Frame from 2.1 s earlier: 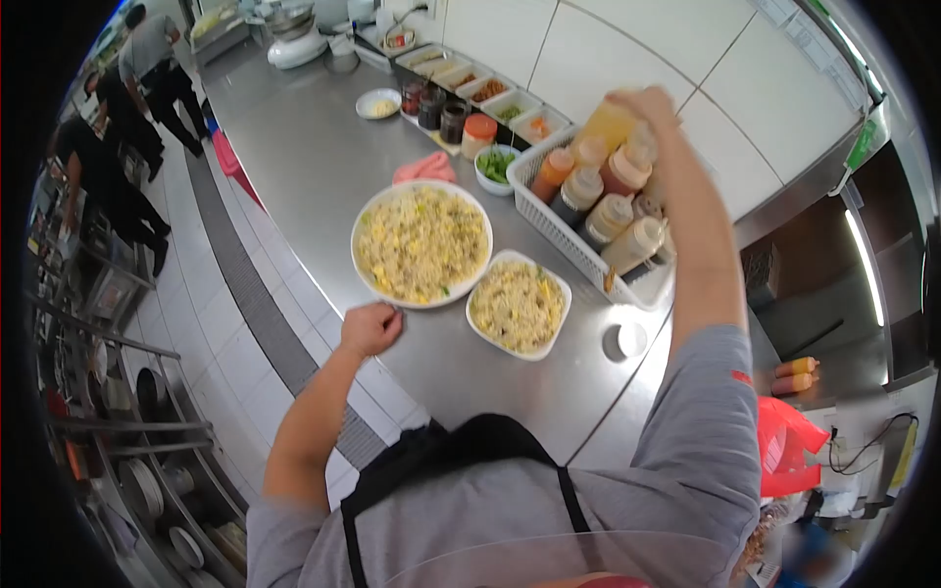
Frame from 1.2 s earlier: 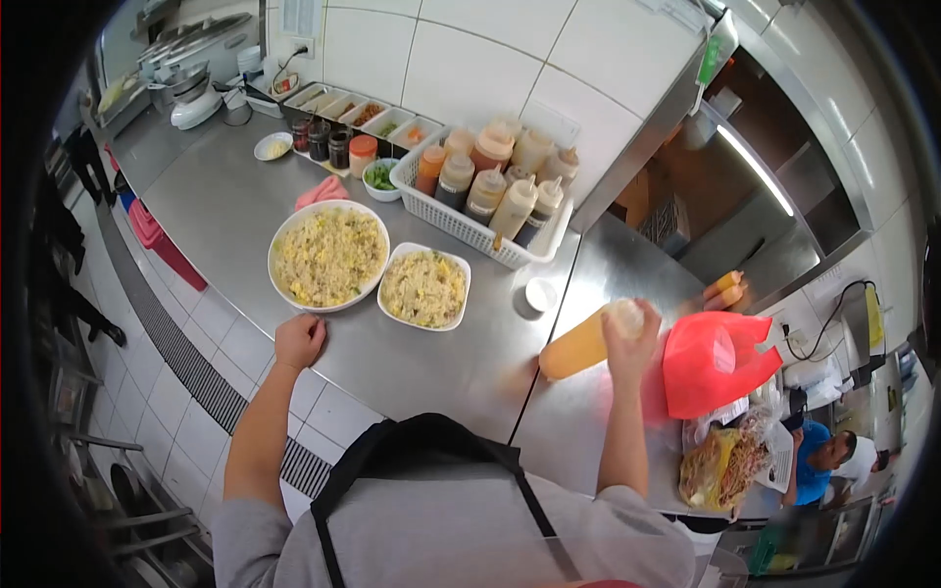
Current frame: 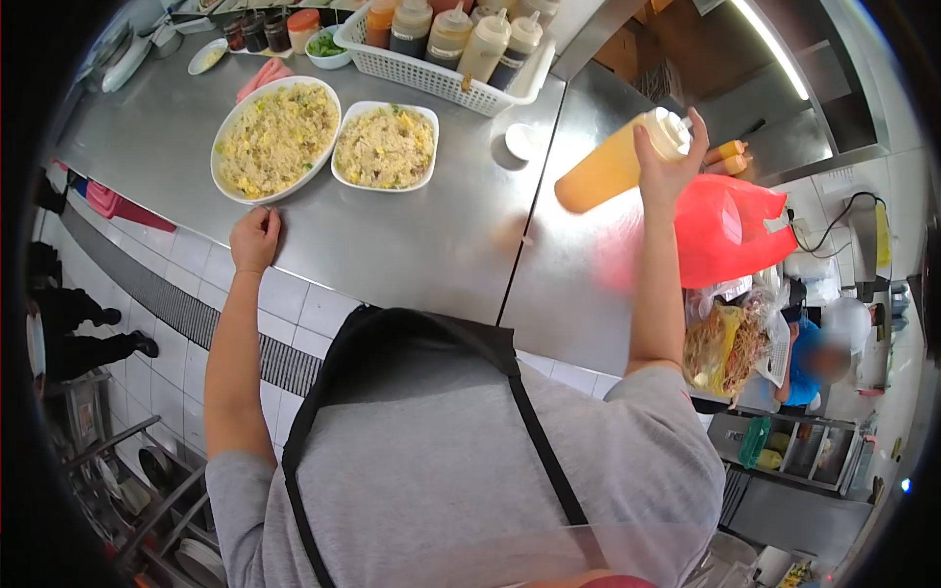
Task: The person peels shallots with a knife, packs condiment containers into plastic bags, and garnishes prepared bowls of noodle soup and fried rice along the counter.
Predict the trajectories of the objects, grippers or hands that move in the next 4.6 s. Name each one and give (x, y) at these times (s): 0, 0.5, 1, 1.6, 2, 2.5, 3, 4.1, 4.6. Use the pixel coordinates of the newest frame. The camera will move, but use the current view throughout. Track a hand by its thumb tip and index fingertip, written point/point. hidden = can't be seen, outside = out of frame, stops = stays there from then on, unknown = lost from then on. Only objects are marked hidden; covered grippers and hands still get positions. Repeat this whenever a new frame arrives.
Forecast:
large yellow sauce squeeze bottle: (615, 163) (611, 180) (618, 164) (579, 167) (603, 160) (604, 151) (606, 159) outside outside
small white scrap: (526, 240) (526, 240) (445, 236) (328, 237) hidden hidden hidden hidden hidden
left hand: (274, 206)/(268, 218) (344, 225)/(334, 229) (526, 239)/(527, 233) (353, 228)/(351, 221) (278, 404)/(278, 403) (288, 408)/(291, 419) (279, 405)/(274, 408) (191, 164)/(193, 158) (211, 139)/(215, 134)
right hand: (644, 123)/(691, 112) (624, 150)/(678, 142) (598, 160)/(654, 152) (587, 195)/(593, 142) (608, 164)/(578, 128) (611, 150)/(573, 121) (605, 166)/(583, 127) outside outside

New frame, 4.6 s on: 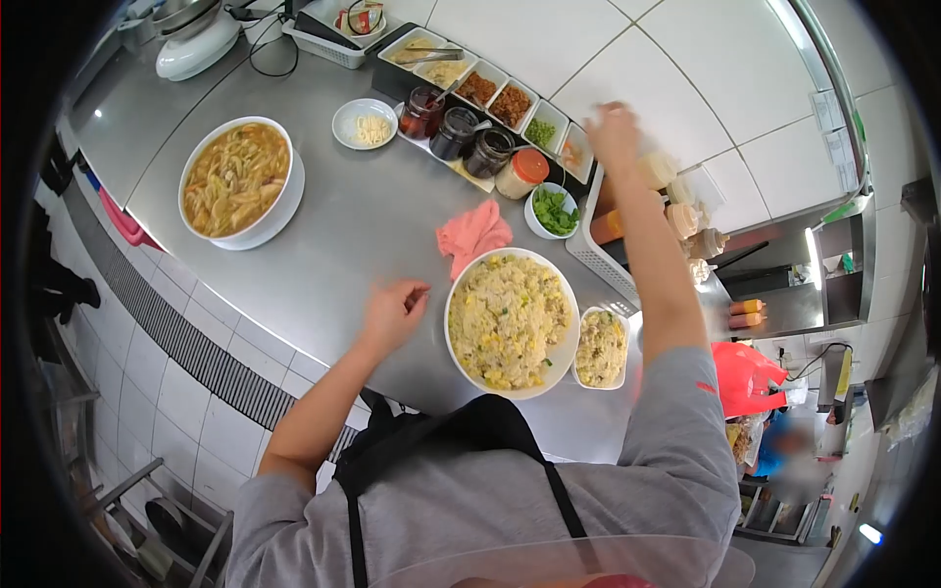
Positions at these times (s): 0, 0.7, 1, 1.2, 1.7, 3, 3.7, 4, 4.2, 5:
metal spoon: hidden (547, 141) (560, 134) (613, 122) (716, 337) (573, 191) (288, 106) (571, 106) (554, 141) (555, 139)
white bowl of noodle soup: (235, 179) (235, 179) (235, 179) (235, 179) (235, 179) (235, 179) (237, 183) (250, 188) (285, 199) (406, 206)
white underplate: (266, 215) (266, 215) (266, 215) (266, 215) (266, 215) (266, 215) (266, 223) (280, 229) (313, 242) (405, 260)
left hand: (424, 294)/(424, 285) (428, 298)/(428, 289) (428, 297)/(428, 289) (428, 295)/(428, 289) (431, 297)/(431, 292) (306, 283)/(299, 267) (221, 238)/(216, 224) (239, 246)/(230, 233) (261, 252)/(254, 238) (354, 238)/(350, 223)
right hand: (590, 125)/(607, 110) (563, 143)/(556, 139) (583, 144)/(574, 134) (634, 146)/(625, 134) (728, 360)/(724, 348) (604, 210)/(591, 194) (333, 121)/(324, 100) (586, 124)/(578, 115) (572, 143)/(570, 140) (578, 145)/(567, 134)

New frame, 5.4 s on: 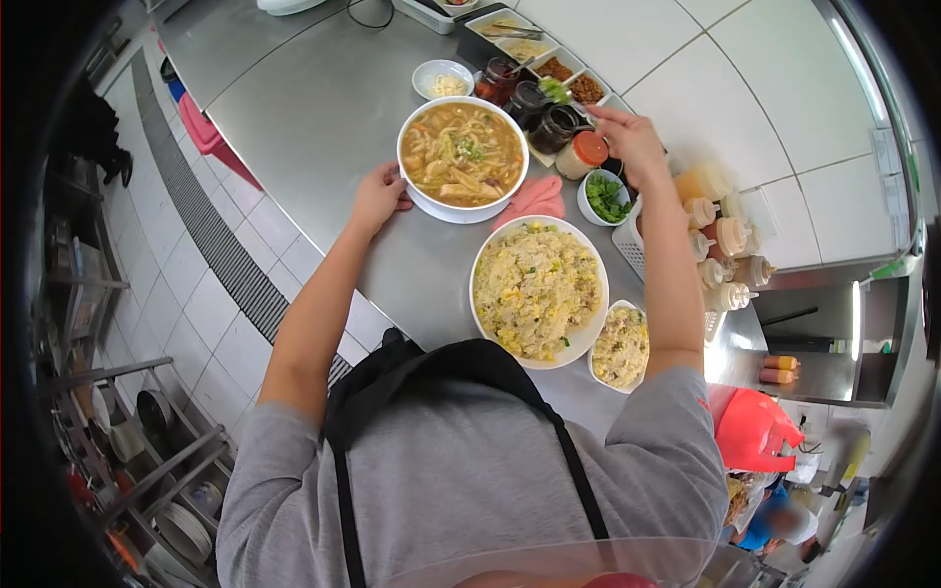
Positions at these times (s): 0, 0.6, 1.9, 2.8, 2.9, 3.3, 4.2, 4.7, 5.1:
metal spoon: (566, 97) (590, 91) (584, 100) (588, 88) (551, 88) (517, 105) hidden hidden hidden
white bowl of noodle soup: (462, 153) (463, 153) (462, 152) (461, 153) (462, 152) (462, 152) (458, 152) (396, 127) (390, 125)
white underplate: (459, 209) (456, 209) (457, 211) (459, 211) (460, 211) (461, 210) (445, 207) (384, 184) (373, 176)
pink cloth: (535, 198) (535, 198) (535, 198) (535, 198) (535, 198) (535, 198) (530, 201) (554, 121) (427, 226)
left hand: (406, 174)/(406, 160) (407, 175)/(409, 161) (407, 173)/(407, 159) (405, 175)/(407, 160) (405, 176)/(406, 160) (405, 176)/(405, 160) (402, 168)/(406, 164) (348, 134)/(355, 132) (344, 133)/(352, 131)
right hand: (600, 119)/(588, 107) (614, 115)/(604, 104) (594, 101)/(597, 105) (605, 89)/(599, 87) (580, 98)/(574, 96) (550, 118)/(541, 109) (544, 177)/(544, 172) (617, 117)/(611, 104) (465, 187)/(477, 180)

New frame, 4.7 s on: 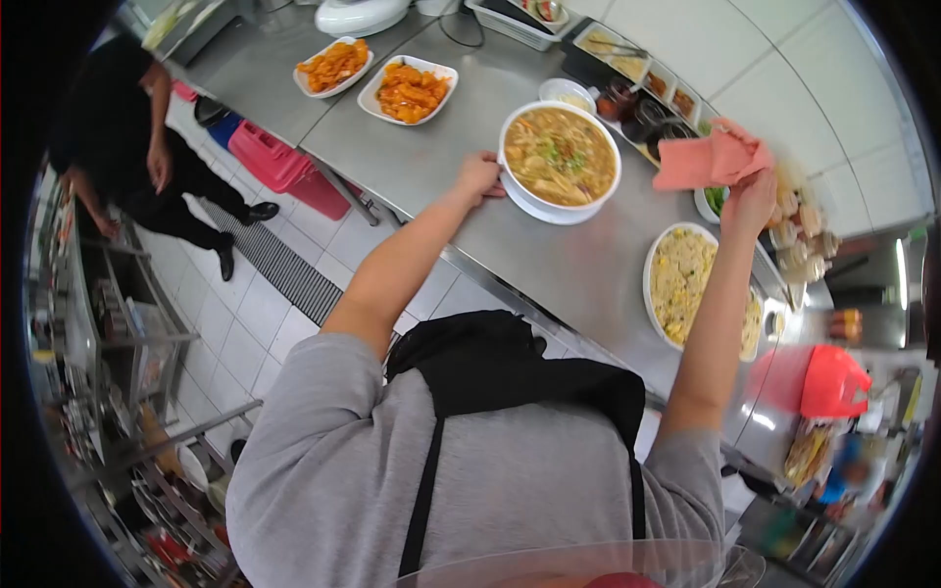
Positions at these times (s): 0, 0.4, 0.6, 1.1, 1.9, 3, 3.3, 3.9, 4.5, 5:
white bowl of noodle soup: (559, 154) (555, 152) (555, 153) (554, 151) (582, 176) (623, 198) (623, 198) (622, 195) (616, 185) (609, 186)
white underplate: (551, 209) (541, 202) (539, 202) (539, 200) (560, 216) (577, 218) (573, 213) (570, 207) (578, 221) (570, 223)
pink cloth: (712, 156) (613, 245) (587, 254) (570, 293) (563, 273) (581, 272) (577, 285) (573, 281) (585, 280) (588, 274)
left hand: (503, 161)/(505, 158) (501, 160)/(502, 157) (500, 160)/(504, 158) (498, 160)/(503, 157) (529, 214)/(532, 214) (568, 237)/(579, 243) (549, 169)/(549, 171) (556, 170)/(557, 173) (557, 177)/(549, 180) (555, 209)/(551, 215)
right hand: (766, 161)/(758, 149) (658, 214)/(661, 207) (624, 205)/(632, 199) (539, 227)/(542, 216) (552, 238)/(556, 225) (582, 250)/(596, 239) (595, 267)/(605, 257) (617, 254)/(626, 252) (641, 240)/(645, 237) (620, 246)/(627, 241)

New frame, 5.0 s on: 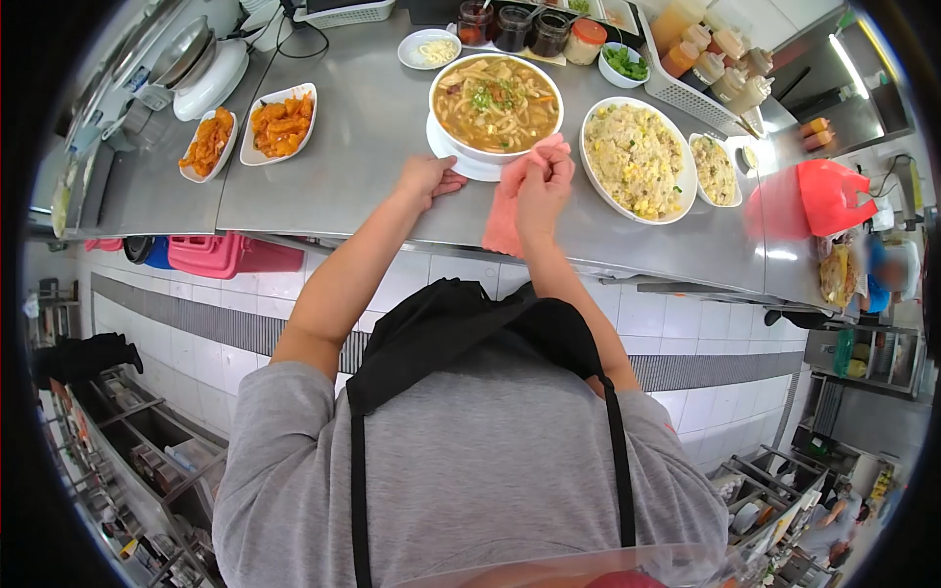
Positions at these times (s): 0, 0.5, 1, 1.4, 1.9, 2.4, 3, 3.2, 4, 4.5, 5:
white underplate: (472, 160) (492, 159) (492, 159) (492, 159) (486, 162) (480, 164) (479, 168) (494, 162) stops
pink cloth: (515, 198) (474, 193) (383, 124) (372, 136) (354, 141) stops
left hand: (458, 154)/(458, 162) (444, 175)/(466, 173) (382, 111)/(379, 119) (386, 115)/(385, 104) (424, 53)/(469, 70) (421, 56)/(470, 72) (409, 52)/(467, 55) (390, 38)/(450, 31) (426, 96)/(432, 98) (394, 79)/(404, 92) (370, 139)/(384, 139)
right hand: (536, 154)/(541, 147) (458, 181)/(458, 165) (477, 207)/(474, 200) (558, 128)/(554, 124) (572, 132)/(563, 116) (557, 133)/(556, 116) (563, 134)/(563, 115) (560, 135)/(566, 119) (562, 132)/(572, 119) (562, 134)/(564, 123) (554, 169)/(556, 141)

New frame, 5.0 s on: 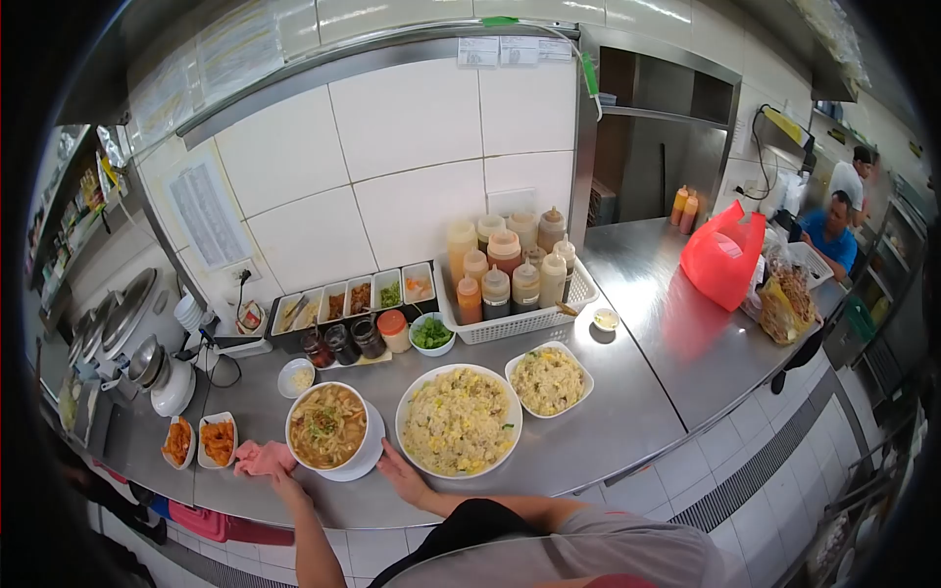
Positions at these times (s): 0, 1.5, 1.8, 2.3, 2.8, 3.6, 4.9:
left hand: (268, 457)/(278, 456) (306, 459)/(302, 457) (301, 456)/(297, 455) (302, 542)/(303, 538) (405, 536)/(404, 530) (463, 514)/(463, 505) (311, 534)/(312, 536)
right hand: (378, 462)/(380, 437) (384, 476)/(385, 456) (407, 503)/(395, 490) (406, 509)/(405, 516) stops

